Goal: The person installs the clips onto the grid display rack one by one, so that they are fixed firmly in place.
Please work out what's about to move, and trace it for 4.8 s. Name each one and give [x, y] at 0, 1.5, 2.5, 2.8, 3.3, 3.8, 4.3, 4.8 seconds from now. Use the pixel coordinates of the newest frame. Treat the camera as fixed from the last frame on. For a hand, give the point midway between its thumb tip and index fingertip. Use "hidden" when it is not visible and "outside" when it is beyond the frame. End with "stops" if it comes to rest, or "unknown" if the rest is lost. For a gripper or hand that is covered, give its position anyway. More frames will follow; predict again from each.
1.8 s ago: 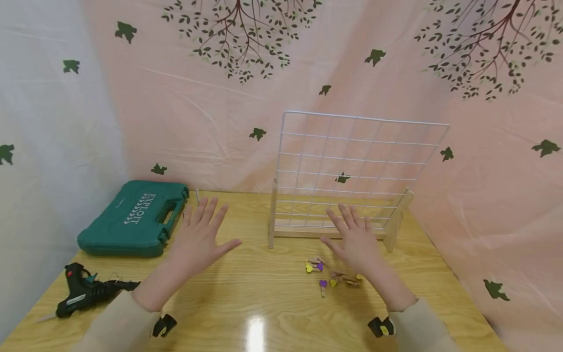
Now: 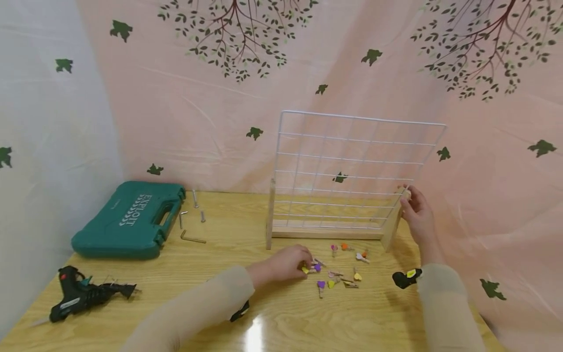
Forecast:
yellow heart clip: [305, 269] [258, 173] [267, 176] stops
yellow heart clip: [309, 261] [309, 261] [309, 261] [309, 261] [311, 262] [307, 265] [299, 255] [285, 213]
left hand: [310, 273] [257, 171] [289, 204] [308, 243] [312, 264] [307, 265] [299, 252] [286, 212]

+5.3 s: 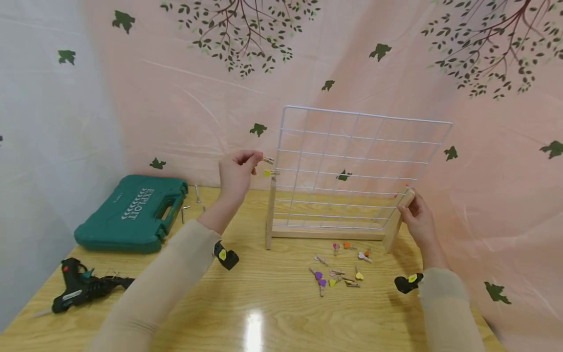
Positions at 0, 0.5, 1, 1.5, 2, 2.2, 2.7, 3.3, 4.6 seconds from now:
purple heart clip: [316, 274] [316, 274] [316, 274] [316, 274] [316, 274] [316, 274] [318, 275] [311, 261] [262, 143]
left hand: [263, 154] [269, 151] [269, 148] [278, 179] [312, 252] [317, 267] [322, 274] [317, 264] [258, 140]

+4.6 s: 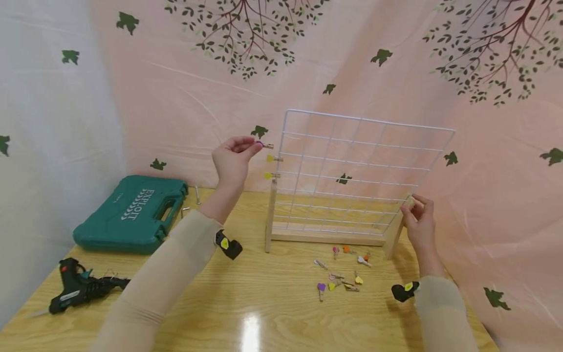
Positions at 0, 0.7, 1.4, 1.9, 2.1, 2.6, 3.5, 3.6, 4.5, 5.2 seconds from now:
purple heart clip: [264, 145] [277, 142] stops
white heart clip: [320, 264] [320, 264] [320, 264] [320, 264] [320, 264] [317, 265] [306, 218] [302, 197] [280, 122] [281, 123]
left hand: [260, 142] [272, 138] [309, 212] [322, 266] [322, 272] [319, 271] [306, 217] [301, 195] [274, 116] [288, 130]

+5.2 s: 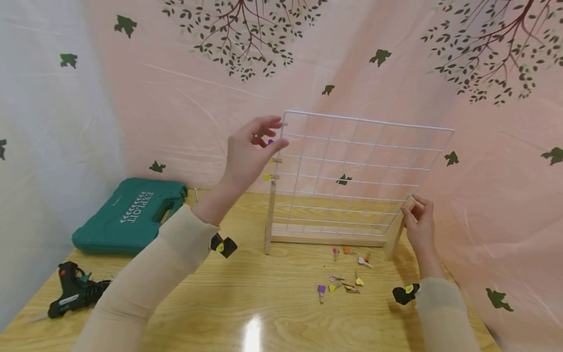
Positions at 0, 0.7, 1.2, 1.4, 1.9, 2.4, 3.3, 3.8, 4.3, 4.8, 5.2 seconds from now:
purple heart clip: [321, 292] [321, 292] [321, 292] [323, 291] [321, 281] [314, 235] [297, 104] [300, 108] stops
left hand: [286, 131] [329, 250] [328, 290] [328, 294] [326, 286] [323, 232] [302, 92] [310, 96] [336, 171] [341, 265] [338, 289]

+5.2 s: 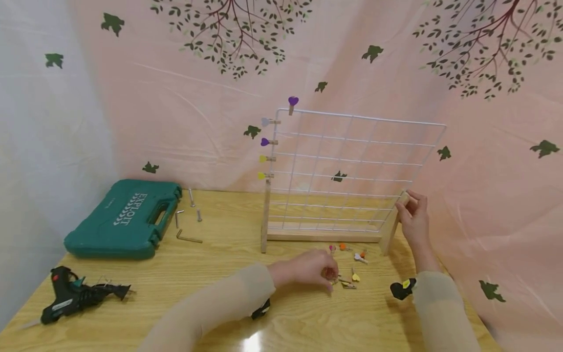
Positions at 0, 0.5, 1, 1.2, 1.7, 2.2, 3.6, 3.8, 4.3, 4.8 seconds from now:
yellow heart clip: [331, 284] [333, 283] [323, 229] [317, 191] [318, 112] [315, 103] [318, 109] stops
left hand: [334, 286] [333, 281] [326, 227] [324, 190] [324, 108] [321, 91] [261, 163] [264, 185] [270, 201] [270, 201]

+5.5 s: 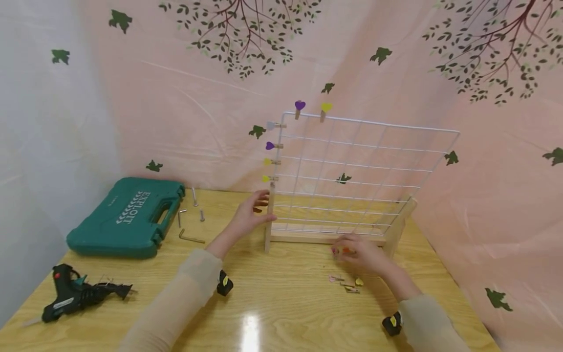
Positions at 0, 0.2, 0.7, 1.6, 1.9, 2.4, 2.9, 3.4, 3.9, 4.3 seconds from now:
hot pink heart clip: [336, 253] [335, 252] [332, 250] [367, 119] [357, 106] [351, 109] [347, 115] stops
right hand: [337, 253] [335, 259] [330, 251] [368, 117] [360, 100] [349, 102] [348, 105] [340, 179] [330, 263] [331, 278]

